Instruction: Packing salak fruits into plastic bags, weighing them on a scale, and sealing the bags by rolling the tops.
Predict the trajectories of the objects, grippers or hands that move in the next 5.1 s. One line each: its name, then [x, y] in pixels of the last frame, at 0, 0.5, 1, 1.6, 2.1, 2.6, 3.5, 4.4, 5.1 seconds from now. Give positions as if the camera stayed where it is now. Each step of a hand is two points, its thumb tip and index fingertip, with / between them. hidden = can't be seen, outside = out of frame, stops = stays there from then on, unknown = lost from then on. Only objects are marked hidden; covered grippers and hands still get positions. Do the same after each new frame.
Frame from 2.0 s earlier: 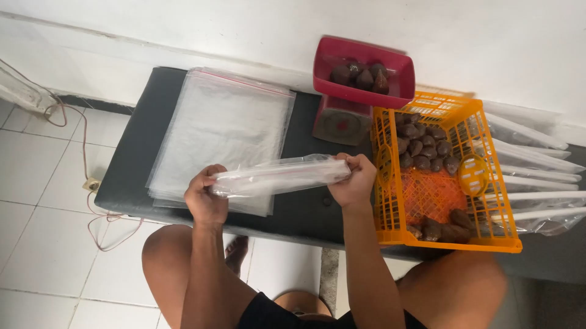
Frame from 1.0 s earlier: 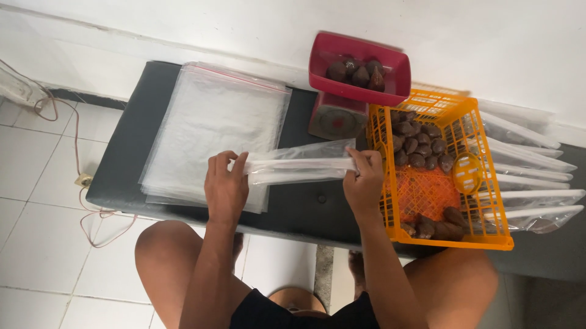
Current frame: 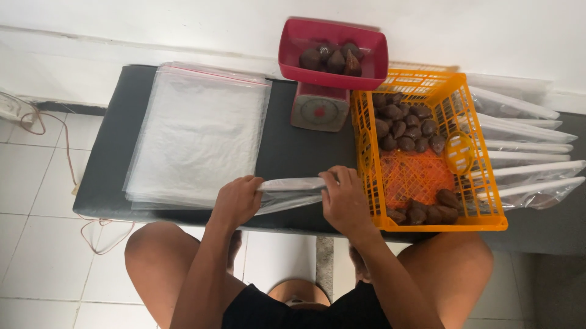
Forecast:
clear zip plastic bag: [291, 192] [295, 199] [298, 196] [303, 195] [297, 197] [297, 195] [307, 193] [303, 196] [298, 195]
reddish-brown salak fruit: [353, 65] [353, 65] [353, 65] [353, 65] [351, 63] [367, 63] [303, 185] stops
dark brown salak fruit: [310, 59] [310, 59] [310, 59] [310, 59] [310, 59] [310, 59] [310, 59] [310, 59] [314, 32]
left hand: [257, 191]/[262, 186] [272, 197]/[265, 167] [278, 206]/[282, 197] [286, 180]/[286, 182] [272, 173]/[275, 172] [273, 170]/[275, 169] [283, 189]/[284, 181] [284, 173]/[286, 171] [275, 170]/[278, 169]
right hand: [324, 193]/[320, 177] [312, 208]/[302, 187] [312, 217]/[313, 178] [335, 142]/[333, 128] [350, 56]/[354, 54] [383, 49]/[377, 48] [317, 203]/[310, 189] [322, 62]/[325, 55] [303, 43]/[325, 31]

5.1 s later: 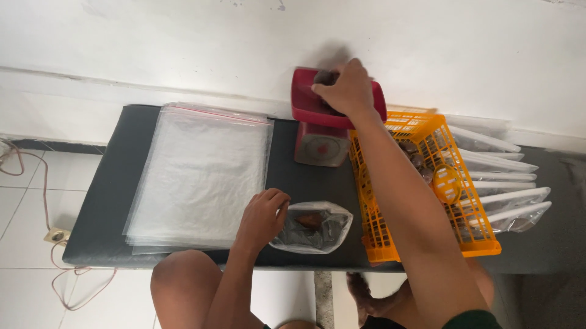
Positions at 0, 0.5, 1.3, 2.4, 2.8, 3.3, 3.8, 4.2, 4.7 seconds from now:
dark brown salak fruit: [324, 80] [329, 184] [301, 221] stops
shiny brown salak fruit: [328, 96] [328, 96] [328, 96] [328, 96] [326, 98] [330, 75] [346, 117] [328, 222] [334, 219]
left hand: [287, 203]/[289, 202] [307, 213]/[301, 184] [301, 217]/[300, 214] [296, 213]/[295, 210] [287, 204]/[286, 202] [288, 202]/[287, 201] [290, 209]/[289, 206] [296, 221]/[295, 218] [309, 234]/[308, 229]
right hand: [315, 89]/[332, 79] [325, 195]/[333, 172] [334, 239]/[330, 230] [350, 99]/[350, 110] [330, 97]/[333, 86] [335, 65]/[335, 64] [361, 104]/[341, 111] [333, 222]/[324, 209] [337, 234]/[335, 214]

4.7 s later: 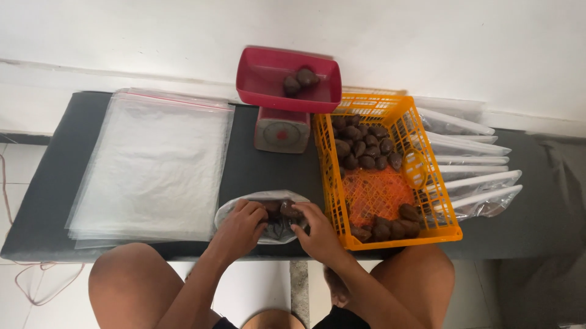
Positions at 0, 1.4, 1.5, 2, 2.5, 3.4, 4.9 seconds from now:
pointed brown salak fruit: [291, 85] [290, 87] [291, 80] [279, 188] [273, 229] [280, 231] [280, 231]
round brown salak fruit: [306, 78] [306, 78] [306, 78] [306, 78] [306, 78] [306, 78] [307, 94]
left hand: [265, 226]/[265, 220] [238, 200]/[237, 195] [236, 200]/[235, 194] [242, 205]/[240, 202] [259, 224]/[249, 235] [267, 221]/[252, 235] [252, 200]/[248, 203]
right hand: [293, 225]/[292, 204] [285, 88]/[296, 85] [285, 82]/[295, 76] [267, 200]/[269, 177] [272, 225]/[282, 212] [311, 189]/[308, 191] [309, 83]/[305, 72]

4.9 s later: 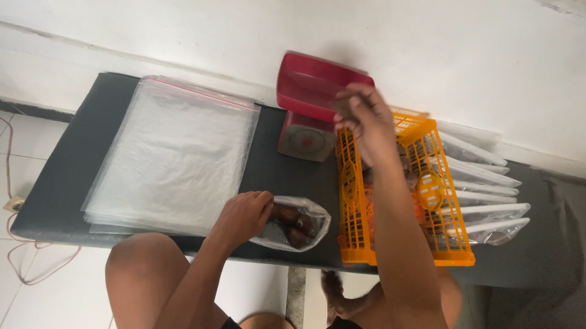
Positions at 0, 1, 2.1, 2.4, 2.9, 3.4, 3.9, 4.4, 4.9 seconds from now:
clear zip plastic bag: [291, 223] [282, 222] [279, 229] [272, 219] [271, 225] [270, 227] [266, 209] [266, 221] [277, 218]
reddish-brown salak fruit: [287, 215] [287, 215] [289, 216] [287, 218] [281, 221] [280, 225] hidden hidden hidden
dark brown salak fruit: [274, 212] [274, 212] [273, 212] [266, 214] [252, 218] [254, 221] [251, 222] [248, 223] hidden
pointed brown salak fruit: [296, 237] [296, 237] [291, 240] [287, 239] [278, 238] [278, 241] [278, 240] [278, 240] hidden
round brown salak fruit: [346, 108] [270, 229] [270, 232] [267, 231] [259, 230] [258, 234] [258, 233] [258, 233] hidden
left hand: [273, 204]/[268, 207] [250, 214]/[240, 204] [258, 234]/[251, 220] [208, 214]/[214, 207] [210, 207]/[217, 204] [230, 218]/[228, 210] [190, 210]/[193, 203] [208, 202]/[214, 203] [204, 212]/[205, 207]
right hand: [352, 98]/[348, 86] [322, 220]/[328, 205] [301, 228]/[306, 223] [337, 218]/[332, 213] [320, 217]/[320, 214] [314, 222]/[315, 212] [337, 216]/[335, 205] [317, 219]/[315, 215] [337, 217]/[337, 214]

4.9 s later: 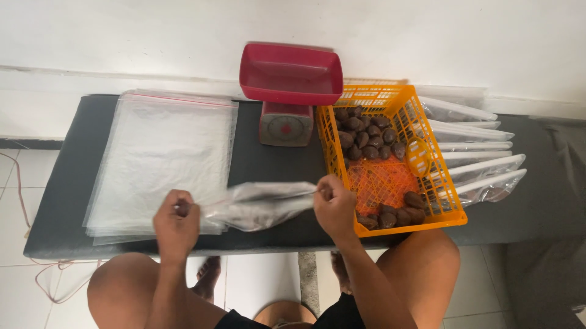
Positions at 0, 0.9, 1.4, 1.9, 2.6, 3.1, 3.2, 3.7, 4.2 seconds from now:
clear zip plastic bag: [261, 205] [263, 210] [261, 197] [262, 202] [259, 195] [271, 197] [271, 200] [270, 202] [280, 206]
dark brown salak fruit: hidden hidden hidden [238, 198] hidden hidden hidden hidden [234, 214]
left hand: [192, 210]/[192, 205] [218, 201]/[217, 195] [194, 204]/[194, 198] [209, 206]/[209, 199] [191, 205]/[195, 195] [204, 211]/[206, 209] [189, 207]/[192, 205] [181, 214]/[185, 194] [206, 215]/[218, 207]
right hand: [319, 195]/[318, 192] [303, 200]/[308, 193] [324, 186]/[323, 186] [309, 199]/[312, 195] [340, 185]/[333, 178] [347, 187]/[344, 188] [348, 186]/[349, 184] [356, 191]/[353, 181] [348, 201]/[337, 191]

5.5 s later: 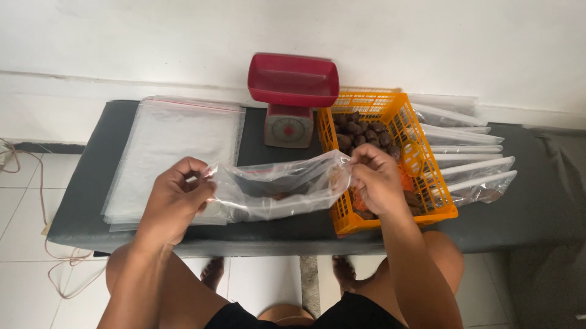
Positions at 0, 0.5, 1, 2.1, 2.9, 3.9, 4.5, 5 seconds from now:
clear zip plastic bag: [277, 189] [288, 181] [277, 180] [181, 136] [207, 172] stops
left hand: [216, 191]/[212, 183] [210, 191]/[204, 179] [183, 168]/[181, 166] [118, 183]/[120, 179] [203, 154]/[192, 134] [196, 150]/[185, 137] [206, 177]/[190, 165] [228, 230]/[225, 219]
right hand: [350, 170]/[351, 163] [368, 160]/[361, 157] [379, 150]/[382, 148] [252, 119]/[255, 112] [202, 150]/[201, 122] [207, 150]/[209, 132] [224, 179]/[231, 157] [254, 214]/[254, 207]

